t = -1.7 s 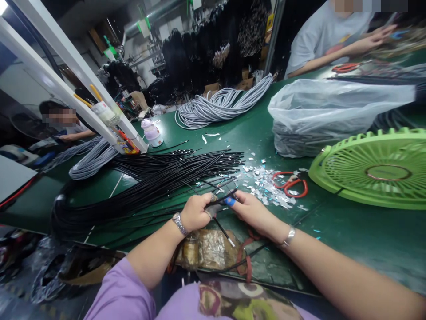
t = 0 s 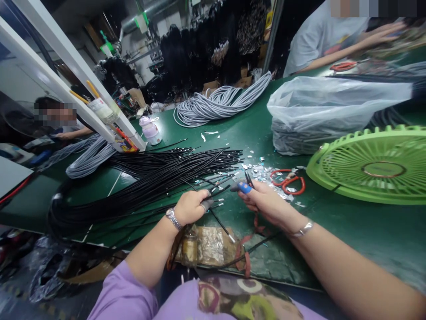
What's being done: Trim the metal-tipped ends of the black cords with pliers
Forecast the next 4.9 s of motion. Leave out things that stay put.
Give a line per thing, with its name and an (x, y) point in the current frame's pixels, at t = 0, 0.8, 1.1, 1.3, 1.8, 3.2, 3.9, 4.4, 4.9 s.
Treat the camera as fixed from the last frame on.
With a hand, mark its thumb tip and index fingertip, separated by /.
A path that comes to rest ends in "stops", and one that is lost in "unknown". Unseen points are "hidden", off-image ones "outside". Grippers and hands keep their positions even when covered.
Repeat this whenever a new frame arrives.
small dark metal pliers: (250, 181) (244, 187) (244, 189) (244, 187) (226, 194) (220, 203) stops
left hand: (211, 201)/(208, 205) (229, 201)/(224, 200) (230, 200)/(220, 208) (230, 200)/(219, 209) (218, 198)/(215, 204) (203, 199)/(210, 193) (210, 194)/(211, 193) (218, 189)/(210, 199) (216, 189)/(209, 195)
right hand: (232, 185)/(237, 191) (225, 187)/(234, 198) (224, 189)/(233, 198) (224, 190)/(233, 197) (226, 186)/(227, 197) (218, 196)/(226, 206) (219, 196)/(226, 207) (218, 197)/(223, 208) (218, 197)/(221, 206)

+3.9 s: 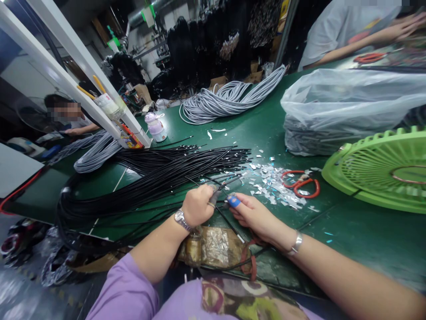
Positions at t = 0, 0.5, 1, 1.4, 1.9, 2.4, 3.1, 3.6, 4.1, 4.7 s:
small dark metal pliers: (226, 203) (226, 203) (226, 202) (225, 203) (225, 203) (226, 205) (225, 204) (228, 200) (240, 206) (244, 215)
small bunch of metal-tipped black cords: (217, 189) (216, 188) (214, 186) (216, 190) (217, 192) (215, 190) (215, 190) (216, 191) (218, 195) (224, 214)
left hand: (215, 194)/(217, 193) (224, 189)/(215, 199) (222, 189)/(215, 195) (208, 197)/(214, 193) (209, 198)/(215, 196) (212, 195)/(213, 194) (225, 189)/(215, 196) (227, 194)/(216, 198) (230, 203)/(220, 206) (226, 220)/(223, 224)
right hand: (225, 196)/(232, 207) (224, 198)/(228, 209) (224, 197)/(227, 206) (224, 197)/(231, 208) (223, 197)/(231, 208) (223, 198)/(233, 208) (224, 197)/(230, 207) (228, 193)/(234, 205) (238, 191)/(245, 199) (224, 217)/(245, 225)

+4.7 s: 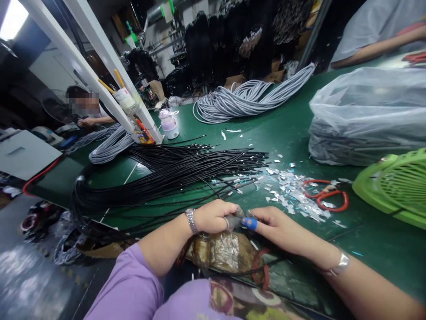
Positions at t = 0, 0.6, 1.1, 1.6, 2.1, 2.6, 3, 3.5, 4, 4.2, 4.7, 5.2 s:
small dark metal pliers: (258, 220) (262, 230) stops
small bunch of metal-tipped black cords: (237, 217) (218, 191) (218, 195) (225, 204) (225, 209) (226, 212) (210, 182) (209, 182) (213, 177) (214, 180) (222, 189) (227, 194)
left hand: (238, 224)/(235, 228) (217, 185)/(221, 186) (219, 188)/(214, 191) (225, 199)/(219, 202) (226, 204)/(221, 207) (223, 206)/(214, 209) (209, 182)/(212, 181) (204, 187)/(205, 182) (218, 184)/(207, 187) (222, 190)/(210, 192) (228, 199)/(215, 201) (229, 208)/(222, 208)
right hand: (239, 220)/(259, 231) (284, 178)/(285, 186) (278, 177)/(280, 187) (267, 189)/(279, 203) (262, 205)/(284, 215) (286, 207)/(307, 217) (296, 173)/(302, 183) (282, 182)/(283, 189) (279, 180)/(283, 187) (281, 181)/(284, 185) (272, 191)/(268, 183) (266, 192)/(274, 201)

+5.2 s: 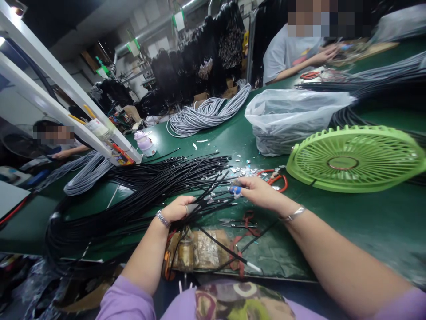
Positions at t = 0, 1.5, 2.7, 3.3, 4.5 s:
small bunch of metal-tipped black cords: (201, 198) (197, 193) (199, 189) (193, 178) (191, 184)
left hand: (204, 210)/(200, 212) (202, 202)/(197, 208) (195, 196)/(193, 192) (200, 186)/(197, 191) (200, 188)/(198, 196)
right hand: (227, 189)/(236, 196) (229, 181)/(236, 185) (234, 175)/(236, 177) (283, 76)/(283, 68) (245, 220)/(235, 221)

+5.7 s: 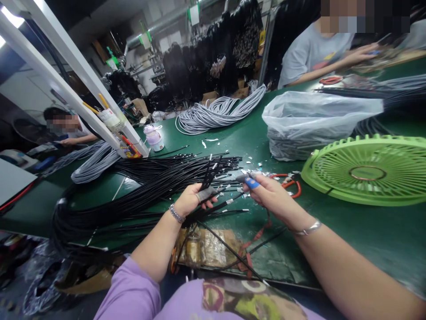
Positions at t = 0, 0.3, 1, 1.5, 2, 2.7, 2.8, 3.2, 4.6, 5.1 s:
small dark metal pliers: (252, 178) (253, 178) (258, 185) (255, 184) (256, 180) (258, 182) (258, 182) (236, 194) (235, 190) (235, 190)
small bunch of metal-tipped black cords: (206, 184) (205, 184) (219, 195) (228, 182) (223, 180) (227, 183) (227, 184) (220, 183) stops
left hand: (217, 189)/(214, 194) (216, 188)/(214, 193) (225, 201)/(212, 212) (241, 187)/(230, 189) (243, 188)/(230, 184) (241, 188)/(230, 193) (241, 189)/(230, 195) (234, 186)/(225, 188) (227, 187)/(224, 189) (231, 186)/(227, 187)
right hand: (243, 178)/(243, 187) (242, 181)/(243, 187) (237, 189)/(238, 191) (234, 187)/(235, 190) (239, 181)/(238, 188) (238, 184)/(240, 193) (239, 183)/(240, 194) (234, 186)/(234, 197) (233, 188)/(231, 194) (235, 189)/(229, 193)

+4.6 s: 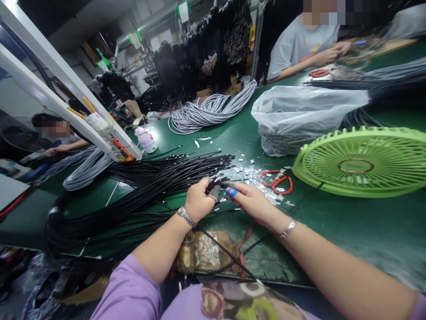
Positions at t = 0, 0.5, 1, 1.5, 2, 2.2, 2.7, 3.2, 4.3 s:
small dark metal pliers: (225, 191) (225, 191) (223, 193) (226, 193) (234, 194) (228, 190) (221, 190) (222, 190) (240, 191)
small bunch of metal-tipped black cords: (212, 185) (212, 185) (208, 180) (218, 190) (215, 194) (213, 186) (208, 180) (210, 181) (218, 190)
left hand: (218, 187)/(215, 189) (221, 187)/(218, 188) (222, 187)/(214, 188) (234, 200)/(222, 198) (224, 206)/(220, 205) (225, 193)/(217, 193) (218, 187)/(212, 188) (221, 189)/(216, 189) (230, 197)/(220, 200)
right hand: (223, 189)/(222, 195) (226, 190)/(220, 194) (226, 191)/(216, 192) (221, 193)/(230, 198) (226, 194)/(227, 206) (229, 181)/(230, 197) (220, 190)/(216, 196) (220, 191)/(218, 197) (223, 196)/(237, 204)

